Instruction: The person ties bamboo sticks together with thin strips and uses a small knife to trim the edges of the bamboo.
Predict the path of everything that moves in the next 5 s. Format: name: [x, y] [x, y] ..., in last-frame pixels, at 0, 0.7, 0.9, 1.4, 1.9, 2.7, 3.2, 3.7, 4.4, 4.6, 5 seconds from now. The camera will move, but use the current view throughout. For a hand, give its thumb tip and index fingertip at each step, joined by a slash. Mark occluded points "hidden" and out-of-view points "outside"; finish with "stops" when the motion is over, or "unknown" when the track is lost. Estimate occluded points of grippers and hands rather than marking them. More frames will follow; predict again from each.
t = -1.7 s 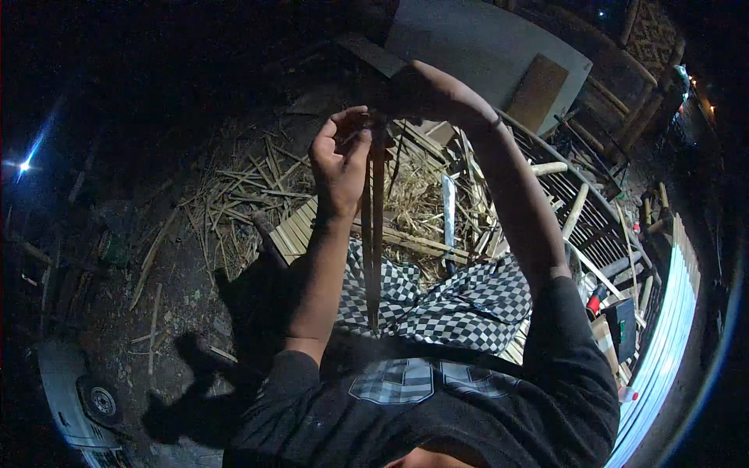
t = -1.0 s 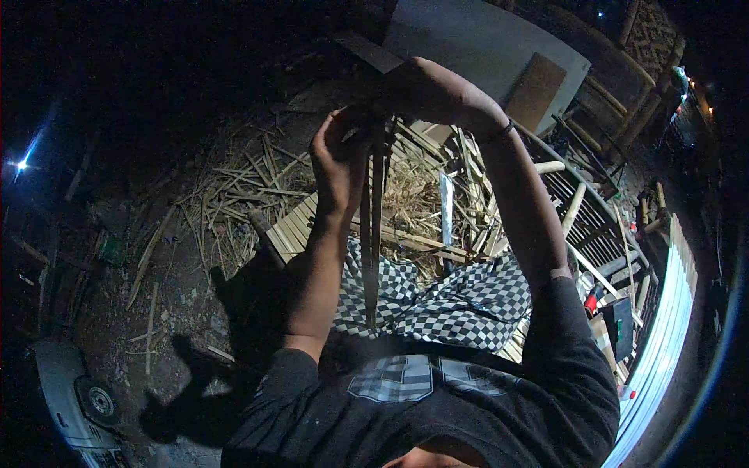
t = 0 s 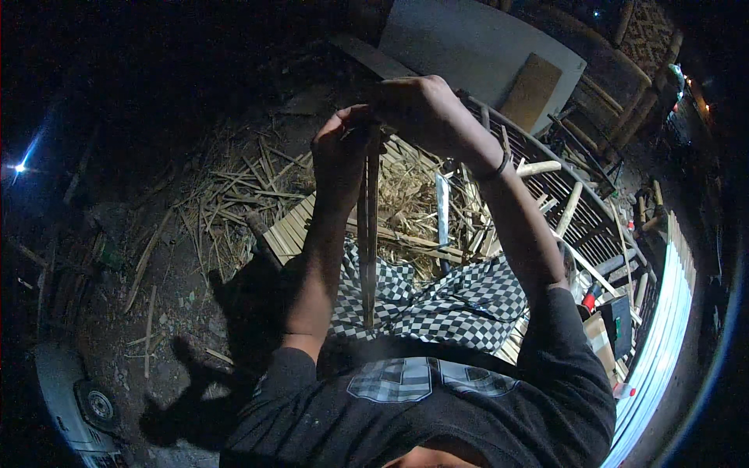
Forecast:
bundle of split bamboo sticks: [369, 216] [372, 215] [369, 216] [375, 218] [372, 218] [372, 217] [372, 216] [370, 217] [367, 217] [378, 214] [350, 217]
thin dark binding strip: hidden hidden hidden hidden [397, 118] [382, 117] [380, 116] [381, 118] [379, 122] [391, 122] [427, 148]
left hand: [373, 114]/[370, 108] [372, 115]/[372, 105] [367, 118]/[369, 107] [372, 118]/[373, 112] [371, 121]/[373, 114] [370, 122]/[372, 114] [374, 121]/[374, 116] [369, 121]/[367, 115] [367, 121]/[365, 114] [382, 126]/[376, 115] [353, 117]/[353, 116]
right hand: [389, 109]/[379, 92] [404, 116]/[382, 90] [391, 130]/[380, 96] [393, 130]/[388, 93] [395, 135]/[401, 123] [380, 127]/[391, 121] [387, 125]/[395, 119] [387, 126]/[390, 121] [392, 134]/[396, 116] [401, 132]/[410, 116] [559, 215]/[567, 161]

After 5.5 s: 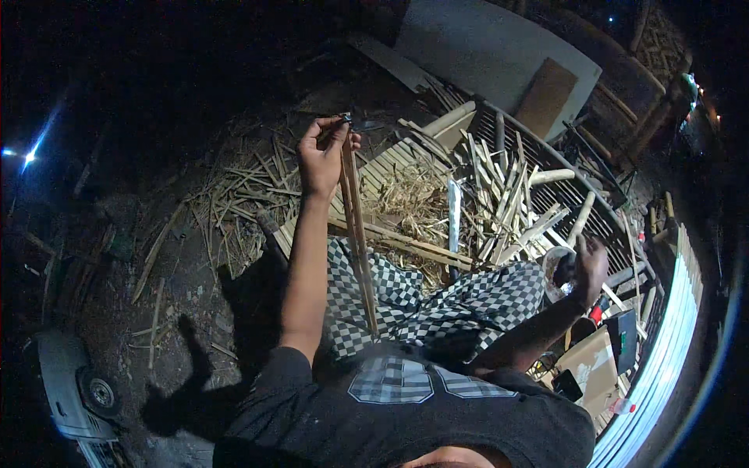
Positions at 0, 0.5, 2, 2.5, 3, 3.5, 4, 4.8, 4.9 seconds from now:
thin dark binding strip: [365, 125] [369, 119] [374, 149] [374, 147] [386, 145] [371, 128] hidden hidden hidden
left hand: [345, 123]/[343, 120] [363, 127]/[363, 120] [352, 129]/[355, 112] [346, 124]/[356, 121] [353, 134]/[358, 118] [352, 135]/[358, 120] [355, 135]/[358, 117] [356, 130]/[357, 108] [357, 130]/[359, 109]
right hand: [582, 223]/[592, 224] [385, 140]/[385, 119] [387, 162]/[392, 149] [389, 158]/[392, 146] [396, 147]/[400, 134] [382, 132]/[381, 117] [391, 138]/[386, 111] [391, 133]/[383, 109] [390, 132]/[383, 110]

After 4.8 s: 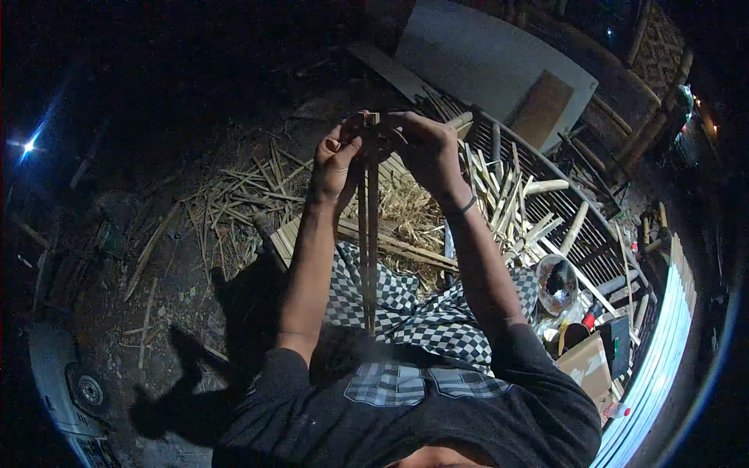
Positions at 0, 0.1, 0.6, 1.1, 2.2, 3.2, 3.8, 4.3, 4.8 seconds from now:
thin dark binding strip: hidden hidden hidden hidden hidden [405, 196] [408, 200] [401, 129] [414, 132]
left hand: [361, 134]/[362, 114] [363, 134]/[365, 115] [360, 129]/[365, 114] [368, 130]/[367, 107] [367, 138]/[370, 116] [365, 165]/[374, 145] [364, 171]/[371, 149] [382, 139]/[385, 111] [376, 135]/[376, 128]
right hand: [394, 140]/[389, 115] [394, 138]/[389, 117] [390, 133]/[386, 115] [391, 136]/[388, 118] [390, 136]/[386, 120] [392, 122]/[383, 150] [400, 125]/[387, 142] [419, 117]/[422, 132] [430, 122]/[446, 106]

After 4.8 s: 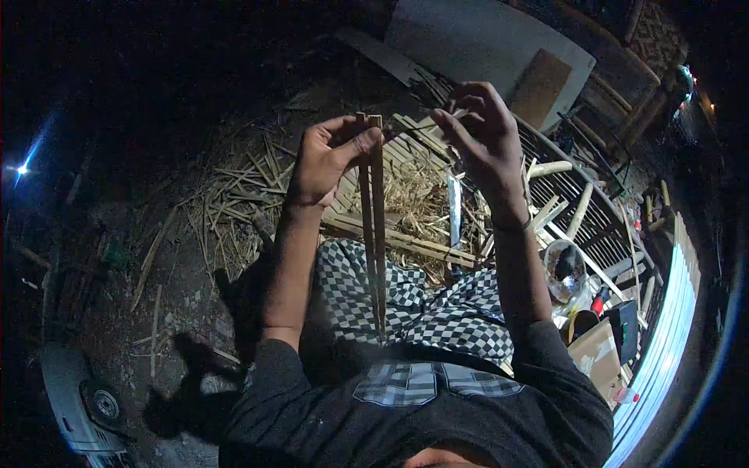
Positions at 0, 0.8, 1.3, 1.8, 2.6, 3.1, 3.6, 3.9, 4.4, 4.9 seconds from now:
thin dark binding strip: [417, 126] [380, 114] hidden hidden [385, 121] [418, 197] [418, 195] [425, 201] [434, 210] [433, 211]
left hand: [374, 131]/[375, 123] [369, 116]/[369, 99] [372, 119]/[368, 106] [371, 111]/[369, 99] [364, 123]/[365, 116] [385, 130]/[388, 120] [373, 138]/[375, 130] [351, 117]/[359, 107] [352, 146]/[353, 128] [377, 237]/[381, 224]
right hand: [435, 115]/[451, 96] [390, 118]/[383, 99] [382, 128]/[385, 106] [384, 120]/[385, 105] [396, 128]/[400, 121] [413, 113]/[407, 128] [410, 133]/[409, 143] [423, 190]/[442, 167] [378, 242]/[377, 238] [390, 210]/[391, 204]

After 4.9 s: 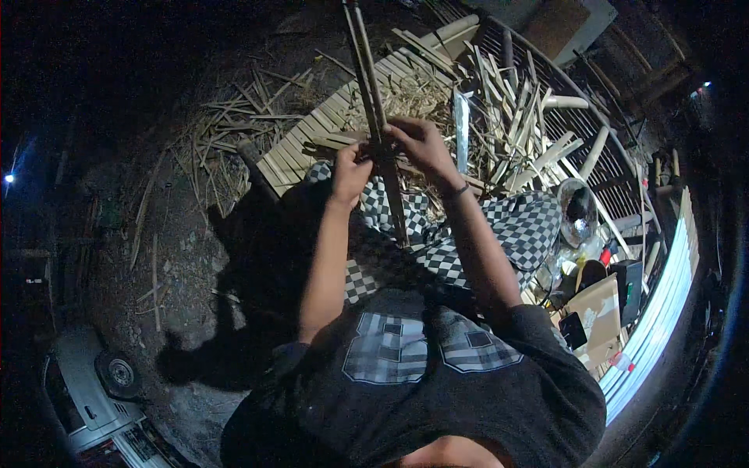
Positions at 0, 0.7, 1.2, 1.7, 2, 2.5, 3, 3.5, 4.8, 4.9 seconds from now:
bundle of split bamboo sticks: [378, 135] [385, 130] [383, 128] [383, 130] [385, 130] [334, 124] [333, 127] [342, 121] [374, 124] [375, 124]
thin dark binding strip: [442, 128] [440, 130] [441, 134] [440, 135] [441, 136] [400, 152] [386, 138] hidden [400, 85] [404, 85]
left hand: [376, 156]/[380, 141] [392, 141]/[393, 134] [391, 142]/[389, 134] [389, 142]/[389, 135] [400, 150]/[402, 140] [350, 130]/[349, 122] [345, 129]/[344, 122] [364, 132]/[364, 124] [389, 141]/[396, 139] [387, 142]/[397, 140]
right hand: [391, 125]/[392, 119] [406, 179]/[404, 176] [406, 176]/[404, 175] [406, 177]/[405, 175] [408, 176]/[405, 172] [405, 184]/[406, 177] [424, 164]/[425, 174] [460, 142]/[456, 143] [390, 127]/[391, 107] [386, 126]/[387, 111]

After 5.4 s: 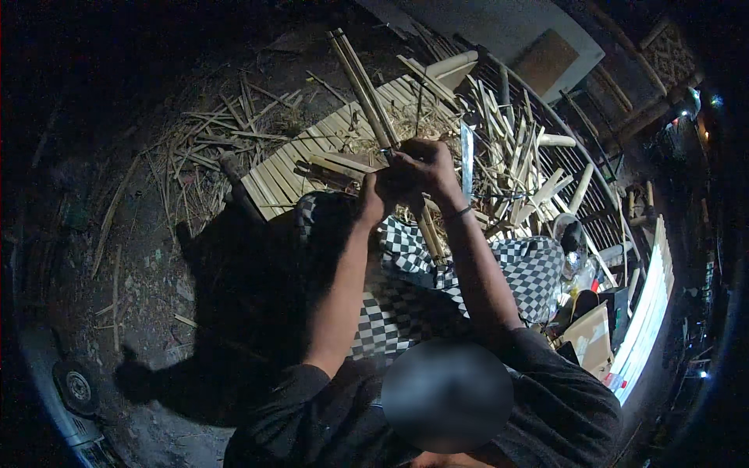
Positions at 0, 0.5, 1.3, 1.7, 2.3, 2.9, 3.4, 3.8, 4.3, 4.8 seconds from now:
bundle of split bamboo sticks: [393, 152] [379, 169] [377, 178] [377, 179] [371, 172] [357, 160] [357, 167] stops
thin dark binding strip: [419, 115] [414, 119] [401, 132] [395, 168] hidden hidden hidden hidden hidden hidden
left hand: [385, 181]/[381, 164] [370, 158]/[374, 152] [372, 161]/[378, 156] [373, 164]/[377, 157] [373, 161]/[379, 159] [358, 154]/[358, 149] [347, 154]/[351, 147] stops
right hand: [395, 154]/[399, 149] [387, 172]/[388, 165] [404, 177]/[400, 173] [409, 170]/[408, 166] [401, 180]/[397, 184] [463, 220]/[445, 212] [466, 195]/[470, 190] [471, 191]/[475, 187] [473, 192]/[476, 191] [465, 193]/[476, 194]

